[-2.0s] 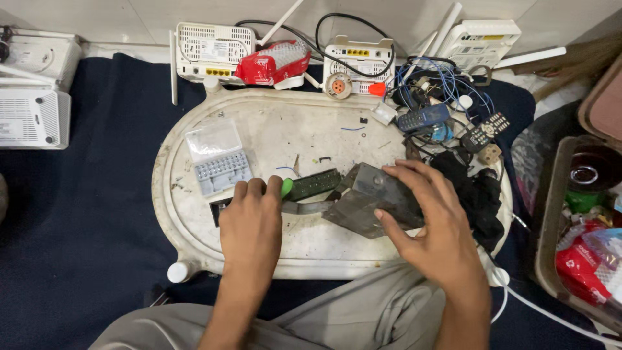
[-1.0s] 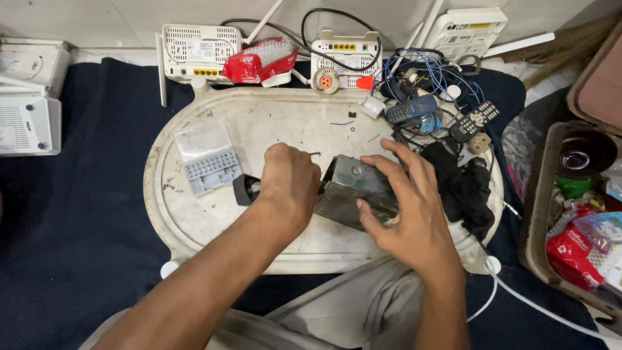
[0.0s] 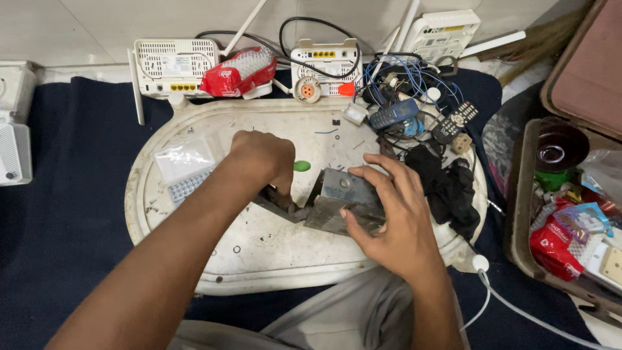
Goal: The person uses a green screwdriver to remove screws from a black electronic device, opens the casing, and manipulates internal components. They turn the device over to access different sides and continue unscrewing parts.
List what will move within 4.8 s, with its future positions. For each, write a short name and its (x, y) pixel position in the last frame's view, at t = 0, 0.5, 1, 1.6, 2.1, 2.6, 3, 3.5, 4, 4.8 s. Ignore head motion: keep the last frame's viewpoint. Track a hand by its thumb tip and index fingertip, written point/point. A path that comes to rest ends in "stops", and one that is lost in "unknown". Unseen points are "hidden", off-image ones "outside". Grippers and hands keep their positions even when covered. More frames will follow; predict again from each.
green screwdriver: (299, 166) (314, 179) (328, 149) (280, 197) (291, 202) (294, 206) (325, 208) (255, 205) (260, 206) (321, 238)
grey metal set-top box casing: (346, 200) (355, 203) (352, 207) (345, 206) (356, 205) (310, 220) (319, 219) (307, 222) stops
black set-top box front panel: (275, 203) (294, 209) (305, 196) (305, 194) (317, 202) (306, 204) (312, 209) (318, 196) (321, 183) (316, 197)
left hand: (280, 206)/(273, 175) (298, 194)/(296, 182) (322, 166)/(310, 177) (294, 224)/(294, 187) (313, 224)/(309, 186) (300, 223)/(312, 182) (321, 230)/(329, 187) (283, 225)/(253, 181) (290, 216)/(254, 192) (309, 239)/(308, 211)
right hand: (348, 214)/(355, 169) (277, 229)/(337, 171) (287, 202)/(332, 168) (290, 204)/(320, 167) (347, 227)/(353, 176) (340, 231)/(349, 189) (345, 230)/(354, 199) (349, 221)/(360, 193) (353, 216)/(365, 192) (347, 224)/(358, 196)

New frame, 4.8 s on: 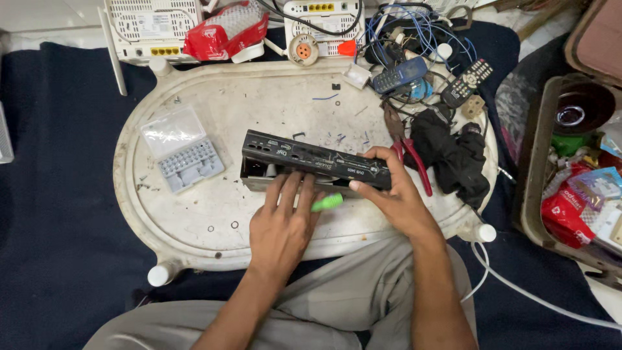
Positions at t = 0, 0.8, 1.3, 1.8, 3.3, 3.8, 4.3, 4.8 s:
green screwdriver: (324, 203) (296, 203) (308, 203) (285, 197) (246, 173) (231, 165) (221, 162) (215, 156)
left hand: (310, 204)/(308, 175) (282, 195)/(283, 179) (285, 203)/(298, 177) (284, 190)/(276, 162) (260, 181)/(244, 135) (255, 171)/(241, 148) (246, 167)/(241, 155) (243, 164)/(238, 160)
right hand: (351, 187)/(363, 157) (351, 192)/(360, 162) (352, 194)/(360, 163) (351, 194)/(356, 162) (364, 199)/(375, 151) (364, 195)/(376, 145) (380, 168)/(385, 139) (377, 161)/(373, 141)

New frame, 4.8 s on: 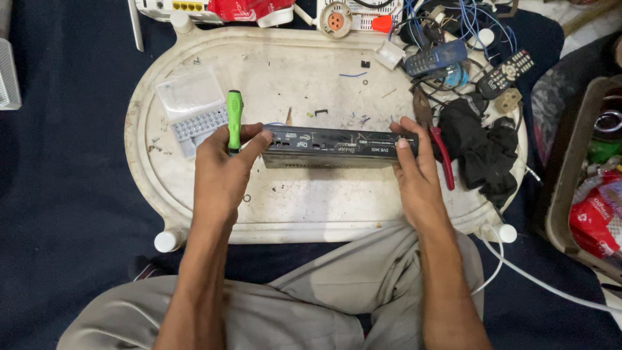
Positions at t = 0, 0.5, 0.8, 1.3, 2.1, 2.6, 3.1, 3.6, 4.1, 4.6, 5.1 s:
green screwdriver: (234, 124) (230, 129) (231, 131) (240, 135) (246, 129) (264, 142) (268, 139) (268, 133) (265, 128) (257, 130) (265, 128)
grey metal set-top box casing: (336, 157) (338, 157) (339, 161) (339, 160) (349, 152) (348, 147) (349, 146) (350, 149) (354, 152) (357, 151) (358, 148)
black set-top box front panel: (340, 142) (342, 149) (343, 152) (343, 149) (350, 146) (352, 139) (354, 135) (356, 133) (361, 133) (364, 136) (361, 140)
left hand: (265, 136)/(258, 131) (268, 138)/(264, 142) (269, 140)/(266, 147) (270, 137)/(268, 137) (278, 129)/(279, 142) (287, 144)/(288, 134) (284, 140)/(288, 125) (285, 137)/(286, 130) (289, 137)/(279, 128) (285, 142)/(285, 134) (290, 137)/(286, 143)
right hand: (404, 146)/(401, 124) (402, 142)/(398, 136) (401, 142)/(400, 136) (400, 137)/(402, 133) (403, 122)/(405, 131) (410, 120)/(409, 123) (417, 121)/(417, 122) (419, 118)/(419, 115) (419, 119)/(413, 114) (424, 121)/(420, 118) (419, 124)/(418, 125)

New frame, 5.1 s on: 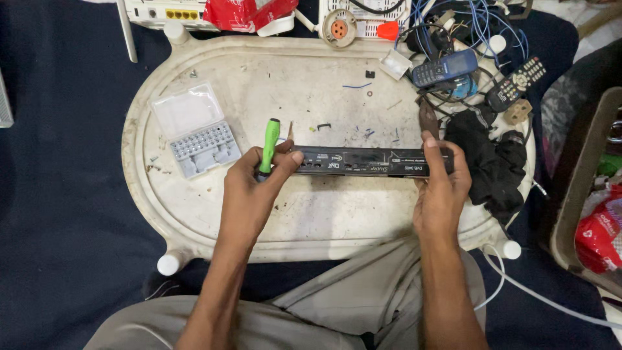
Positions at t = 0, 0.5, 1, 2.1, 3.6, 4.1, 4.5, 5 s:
green screwdriver: (269, 149) (273, 146) (275, 147) (275, 136) (302, 165) (336, 185) (331, 177) (337, 183)
grey metal set-top box casing: (367, 169) (364, 168) (361, 176) (354, 169) (356, 178) (336, 207) (333, 198) (331, 201)
black set-top box front panel: (371, 161) (370, 164) (365, 170) (359, 152) (376, 164) (365, 197) (371, 188) (369, 193)
left hand: (296, 159)/(291, 163) (298, 153)/(291, 152) (296, 154)/(290, 157) (290, 133)/(284, 136) (331, 201)/(315, 151) (361, 226)/(342, 166) (368, 225)/(330, 135) (368, 225)/(345, 162)
right hand: (433, 144)/(432, 144) (430, 150)/(438, 146) (424, 151)/(427, 151) (436, 154)/(425, 136) (430, 164)/(417, 151) (410, 162)/(408, 133) (393, 199)/(372, 150) (376, 217)/(372, 158)

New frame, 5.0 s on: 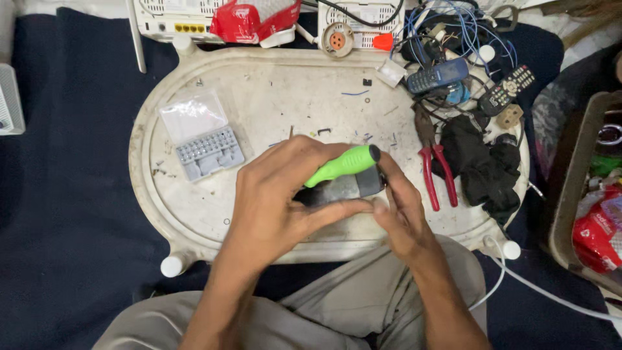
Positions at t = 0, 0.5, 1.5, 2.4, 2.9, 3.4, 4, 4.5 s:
green screwdriver: (338, 167) (357, 154) (352, 165) (395, 198) (362, 147) (362, 144) (351, 145) (276, 121)
grey metal set-top box casing: (332, 188) (337, 177) (341, 170) (373, 189) (368, 194) (371, 192) (368, 196) (365, 190)
black set-top box front panel: (368, 180) (367, 167) (389, 149) (427, 165) (421, 169) (422, 162) (429, 170) (429, 170)
left hand: (368, 206)/(345, 147) (365, 188)/(355, 134) (364, 192)/(344, 138) (376, 205)/(379, 154) (368, 192)/(370, 170) (372, 189)/(372, 168) (375, 193)/(358, 169) (262, 129)/(283, 139)
right hand: (375, 203)/(370, 150) (307, 203)/(393, 139) (298, 201)/(396, 165) (317, 224)/(430, 159) (314, 231)/(441, 161) (326, 220)/(405, 150) (360, 221)/(391, 156) (356, 216)/(390, 154)

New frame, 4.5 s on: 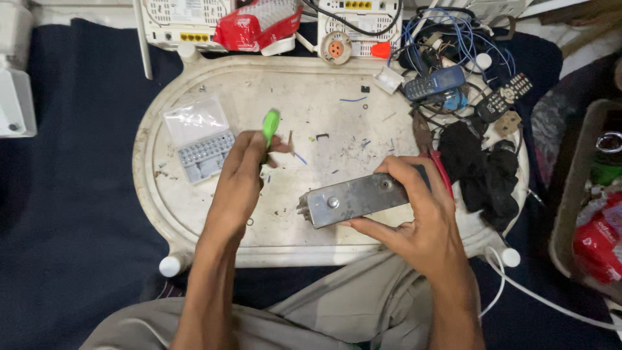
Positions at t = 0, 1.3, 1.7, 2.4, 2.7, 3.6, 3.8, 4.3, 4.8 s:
green screwdriver: (269, 130) (244, 182) (257, 197) stops
grey metal set-top box casing: (358, 197) (350, 167) (352, 165) (353, 168) (359, 170) (365, 167) (367, 165) (355, 163) (361, 172)
black set-top box front panel: (420, 178) (420, 169) (421, 166) (423, 166) (428, 167) (418, 165) stops
left hand: (260, 138)/(281, 148) (272, 198)/(272, 196) (327, 219)/(326, 219) (432, 207)/(432, 183) (401, 226)/(398, 204) (367, 186)/(388, 148) (363, 186)/(389, 146) (375, 195)/(388, 162) (390, 161)/(381, 149)
right hand: (349, 222)/(382, 162) (339, 186)/(387, 139) (342, 185)/(390, 138) (341, 190)/(394, 139) (346, 190)/(398, 138) (349, 190)/(391, 133) (357, 187)/(389, 133) (371, 174)/(392, 130) (349, 188)/(392, 132)

